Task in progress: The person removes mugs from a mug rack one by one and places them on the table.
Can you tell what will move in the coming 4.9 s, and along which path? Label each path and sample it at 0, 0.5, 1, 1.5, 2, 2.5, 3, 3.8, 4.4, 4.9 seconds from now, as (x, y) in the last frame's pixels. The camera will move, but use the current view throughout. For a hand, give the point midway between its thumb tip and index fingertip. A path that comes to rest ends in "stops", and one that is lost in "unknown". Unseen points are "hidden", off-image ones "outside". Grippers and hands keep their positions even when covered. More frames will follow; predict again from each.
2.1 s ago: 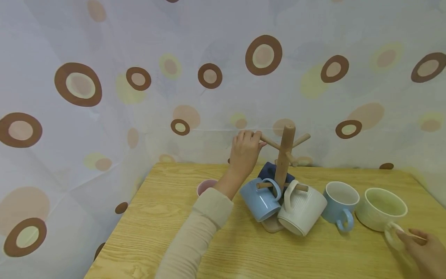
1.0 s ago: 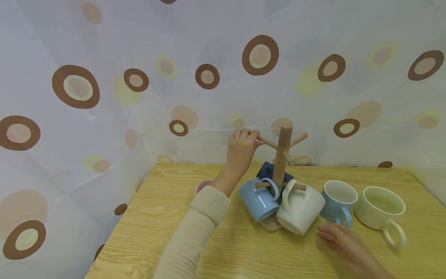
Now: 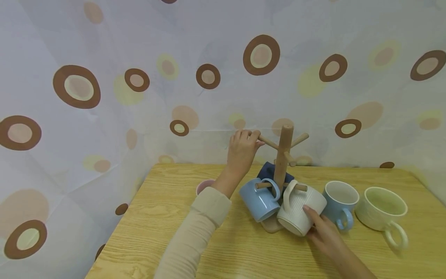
white ribbed mug: (302, 209) (302, 210) (302, 210) (305, 210) (312, 212) (314, 222) (310, 228) (303, 233) (298, 230) (285, 231)
left hand: (266, 139) (266, 139) (264, 142) (264, 153) (275, 173) (286, 190) (295, 204) (298, 215) (299, 235) (286, 243)
right hand: (308, 203) (306, 200) (306, 200) (310, 201) (317, 203) (320, 212) (316, 220) (311, 222) (306, 225) (311, 202)

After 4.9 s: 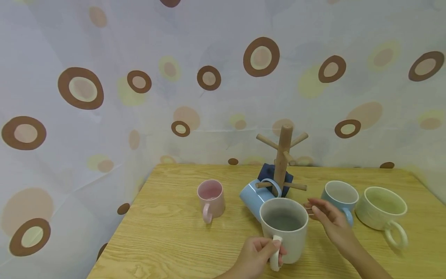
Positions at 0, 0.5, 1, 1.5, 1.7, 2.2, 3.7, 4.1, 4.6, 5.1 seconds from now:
white ribbed mug: (284, 229) (270, 228) (254, 224) (222, 217) (207, 209) (182, 202) (176, 195) stops
left hand: (286, 242) (271, 247) (253, 245) (222, 239) (209, 233) (188, 220) (182, 205) (182, 205) (181, 206) (175, 205)
right hand: (311, 201) (303, 187) stops

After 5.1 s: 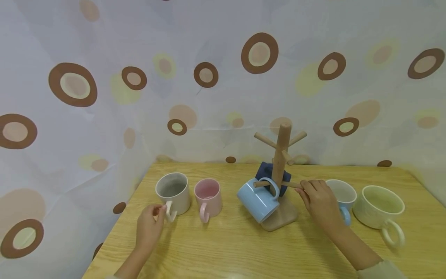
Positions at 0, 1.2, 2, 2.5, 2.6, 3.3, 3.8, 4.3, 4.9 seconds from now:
tall light blue mug: (259, 199) (259, 199) (259, 199) (259, 199) (259, 199) (258, 200) (255, 200) (249, 200) (252, 213)
left hand: (172, 204) (230, 204) (248, 197) (252, 194) (253, 194) (255, 193) (253, 194) (247, 194) (250, 202)

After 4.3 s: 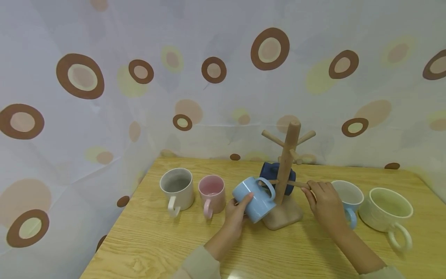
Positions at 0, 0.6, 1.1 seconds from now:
tall light blue mug: (254, 199) (257, 211) (264, 217)
left hand: (252, 192) (254, 201) (264, 204)
right hand: (307, 185) (305, 185) (290, 207)

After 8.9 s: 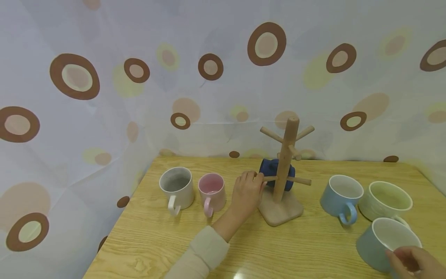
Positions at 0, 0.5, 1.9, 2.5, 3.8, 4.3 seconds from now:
left hand: (267, 178) (267, 178) (268, 179) (268, 179) (260, 172) (258, 169)
right hand: (386, 244) (356, 222) (303, 180) (304, 182) (295, 192) (289, 195)

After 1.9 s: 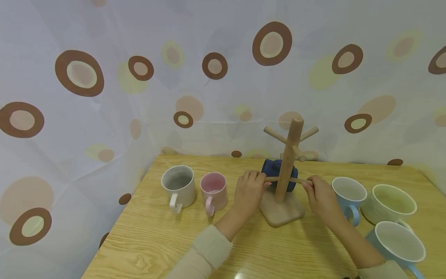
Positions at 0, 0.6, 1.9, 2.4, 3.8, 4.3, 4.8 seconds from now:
left hand: (271, 179) (270, 179) (262, 172) (260, 169) (262, 162) (261, 162) (259, 165)
right hand: (306, 181) (307, 184) (297, 193) (291, 196) (280, 193) (279, 192) (290, 192)

